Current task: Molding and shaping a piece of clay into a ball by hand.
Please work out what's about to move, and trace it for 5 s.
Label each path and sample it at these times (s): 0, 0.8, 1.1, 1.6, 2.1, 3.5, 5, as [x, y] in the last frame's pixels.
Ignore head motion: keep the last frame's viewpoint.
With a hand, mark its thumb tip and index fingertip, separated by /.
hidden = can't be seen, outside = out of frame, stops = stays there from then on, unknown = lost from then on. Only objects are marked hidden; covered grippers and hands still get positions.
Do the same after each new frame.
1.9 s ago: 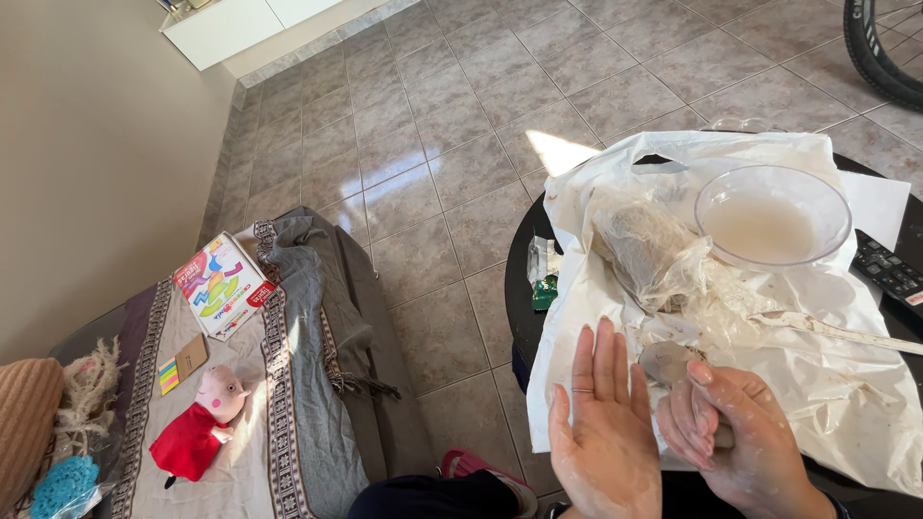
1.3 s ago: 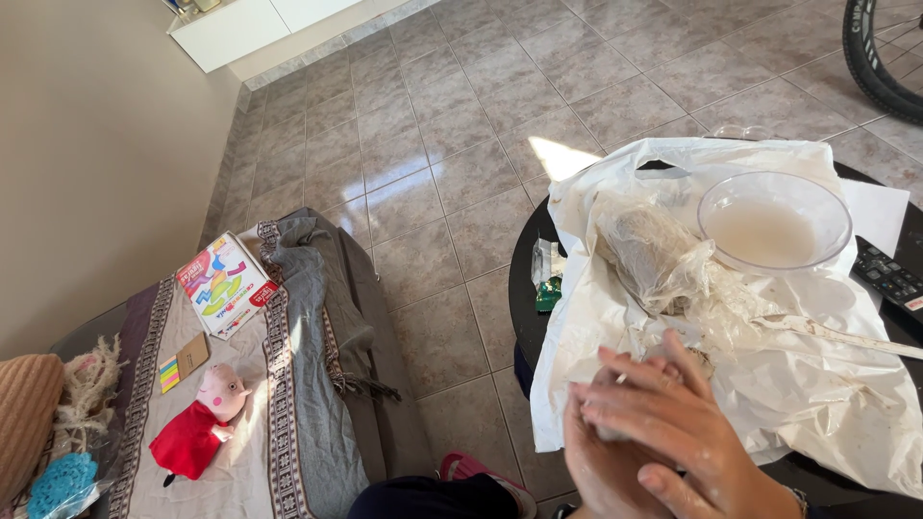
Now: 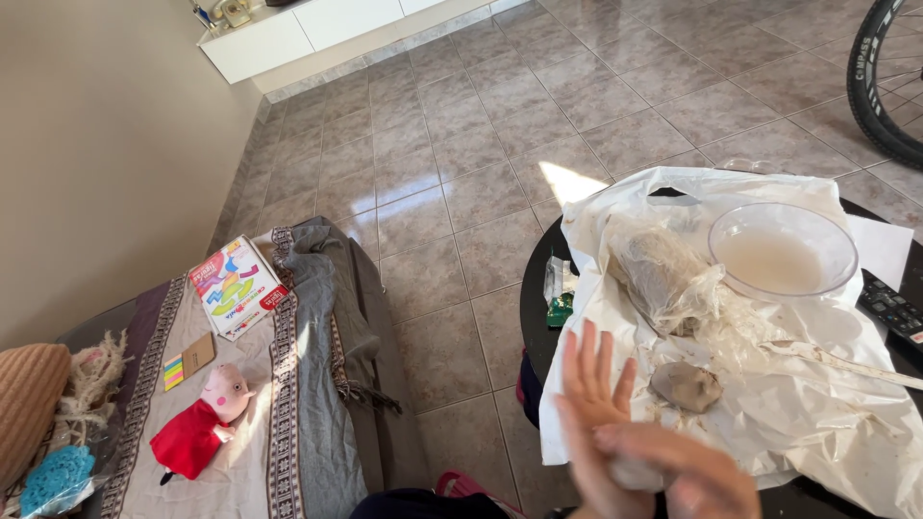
small gray clay ball: [636, 471] [651, 465] [600, 484] [612, 502] hidden [653, 470] [649, 488]
left hand: [557, 396]/[572, 336] [606, 429]/[618, 353] [528, 429]/[531, 351] [515, 443]/[540, 368] [476, 438]/[543, 375] [583, 443]/[637, 366] [615, 462]/[653, 378]
right hand: [639, 467]/[606, 426] [649, 462]/[628, 353] [580, 472]/[554, 397] [591, 425]/[571, 374] [563, 470]/[537, 425] [662, 451]/[680, 368] [676, 501]/[664, 423]

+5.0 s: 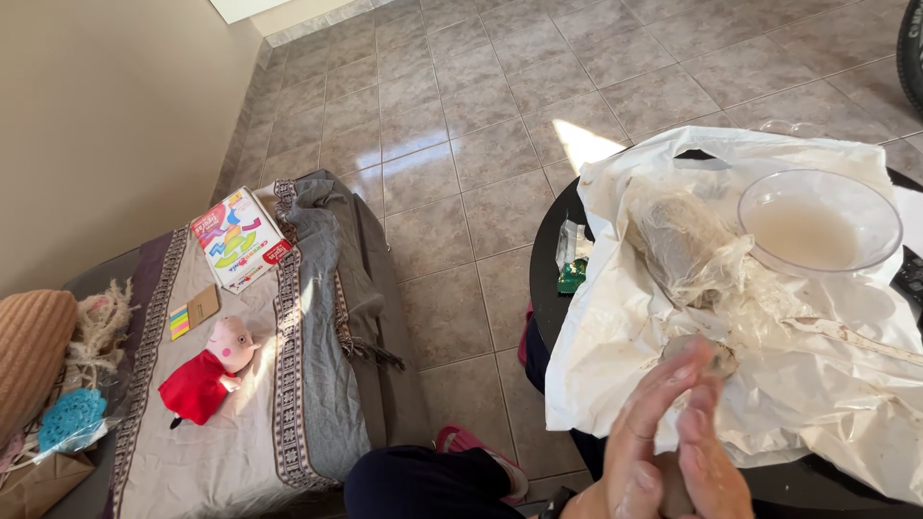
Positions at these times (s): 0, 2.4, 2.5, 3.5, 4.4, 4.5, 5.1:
small gray clay ball: [671, 483] [619, 465] [612, 462] [654, 471] hidden hidden [646, 477]
left hand: [642, 460]/[684, 369] [590, 491]/[591, 427] [522, 421]/[544, 335] unknown
right hand: [695, 494]/[686, 414] [542, 459]/[533, 351] [561, 421]/[565, 338] [668, 412]/[680, 343] [589, 470]/[581, 402] [592, 479]/[581, 405] [636, 470]/[681, 407]

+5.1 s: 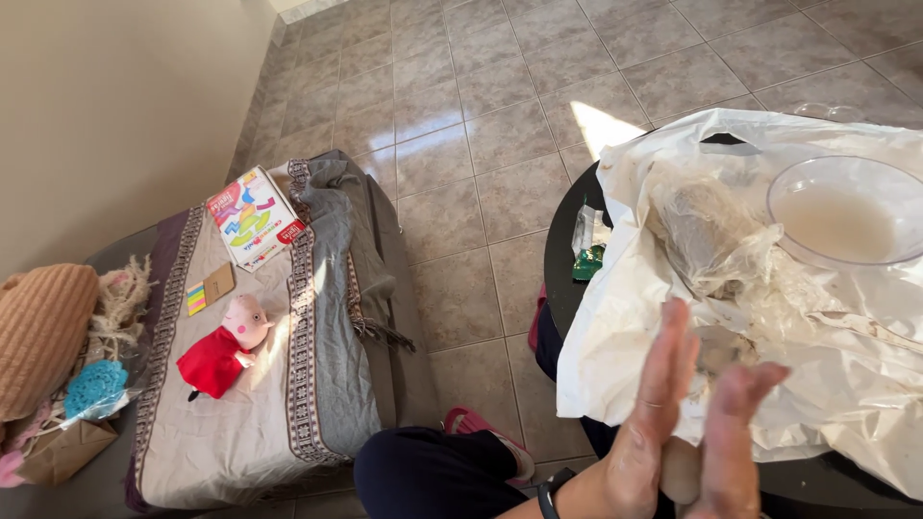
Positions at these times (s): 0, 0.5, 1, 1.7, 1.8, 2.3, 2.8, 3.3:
small gray clay ball: [681, 470] [720, 460] [651, 442] [648, 439] [648, 438] [650, 442] [648, 442] [708, 472]
left hand: [615, 404]/[657, 311] [671, 459]/[739, 371] [612, 420]/[652, 349] [613, 419]/[653, 347] [613, 419]/[652, 347] [616, 422]/[653, 354] [605, 399]/[620, 324] [702, 418]/[705, 336]
right hand: [665, 463]/[717, 400] [811, 420]/[829, 312] [667, 433]/[653, 327] [664, 427]/[650, 323] [663, 427]/[650, 323] [674, 424]/[649, 324] [671, 456]/[636, 340] [712, 421]/[698, 320]

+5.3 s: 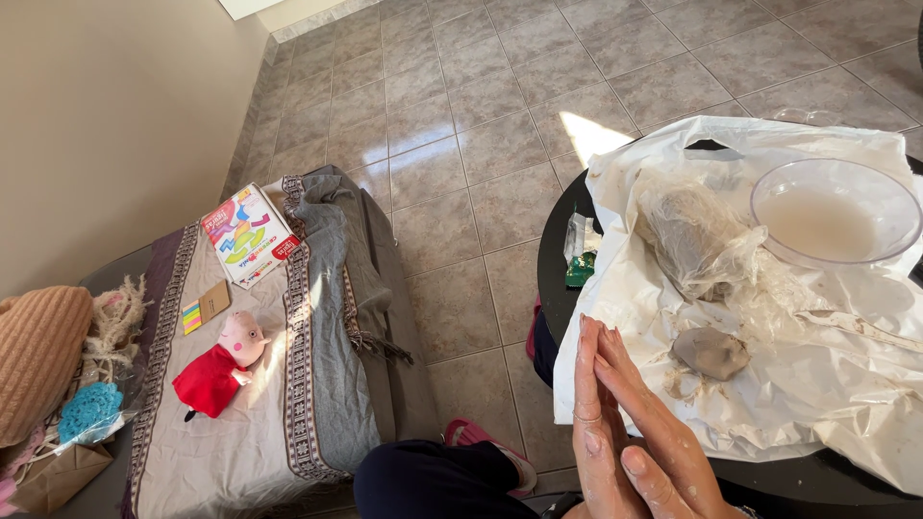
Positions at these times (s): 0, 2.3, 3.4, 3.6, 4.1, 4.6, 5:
small gray clay ball: [635, 453] [673, 481] [719, 493] [722, 491] [706, 486] stops
right hand: [634, 448]/[602, 359] [690, 455]/[646, 365] [750, 440]/[721, 332] [811, 441]/[770, 307] [770, 439]/[700, 325] [611, 422]/[601, 378] [730, 410]/[761, 335]

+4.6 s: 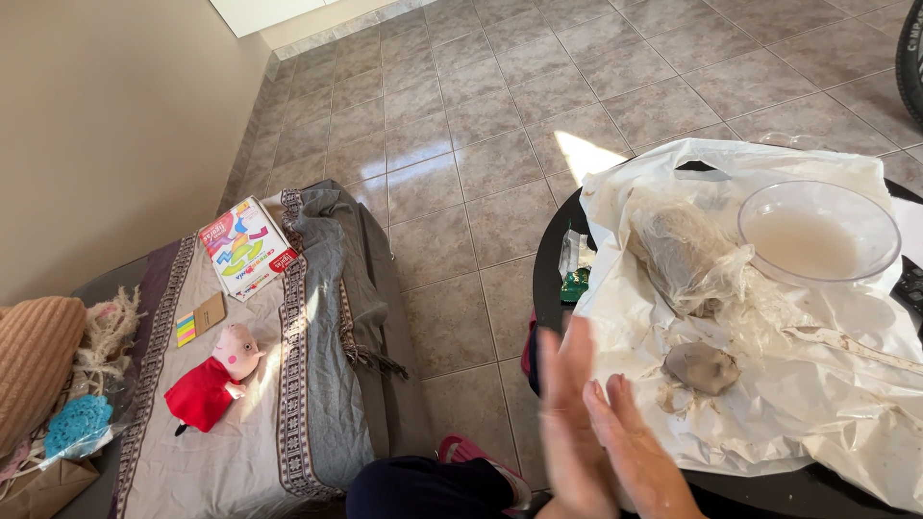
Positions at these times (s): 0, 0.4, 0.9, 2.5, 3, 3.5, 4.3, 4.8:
small gray clay ball: [699, 483] [698, 481] [622, 482] [695, 494] [614, 494] [713, 505] [695, 488] [667, 490]
left hand: [551, 398]/[553, 330] [674, 445]/[727, 361] [539, 420]/[584, 358] [668, 447]/[724, 372] [549, 407]/[550, 352] [811, 479]/[895, 441] [652, 494]/[650, 386] [688, 456]/[689, 399]
right hand: [608, 429]/[598, 385] [724, 412]/[753, 341] [619, 443]/[613, 412] unknown

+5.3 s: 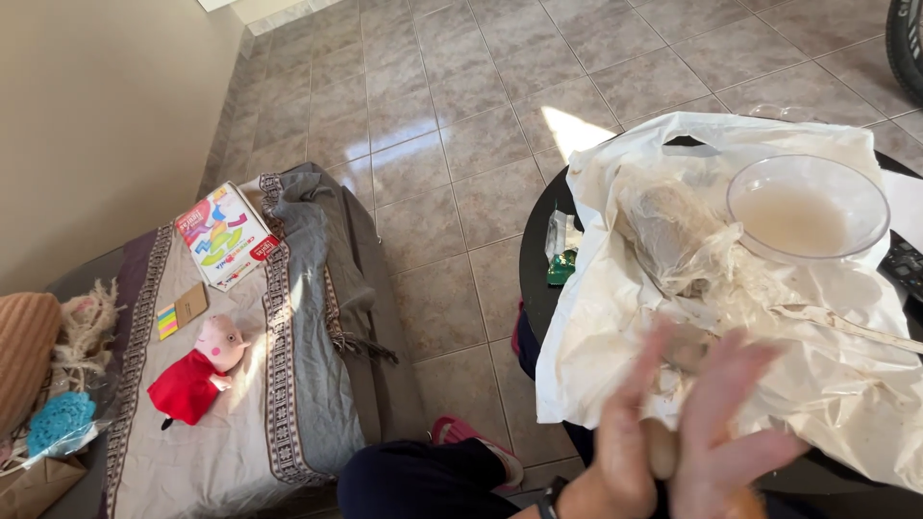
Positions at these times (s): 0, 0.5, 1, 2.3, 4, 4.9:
small gray clay ball: [659, 448] [626, 452] [585, 432] [598, 438] hidden [614, 485]
left hand: [655, 421]/[634, 350] [595, 422]/[616, 340] [528, 361]/[570, 316] [556, 371]/[594, 323] [568, 376]/[614, 335] [618, 473]/[538, 381]

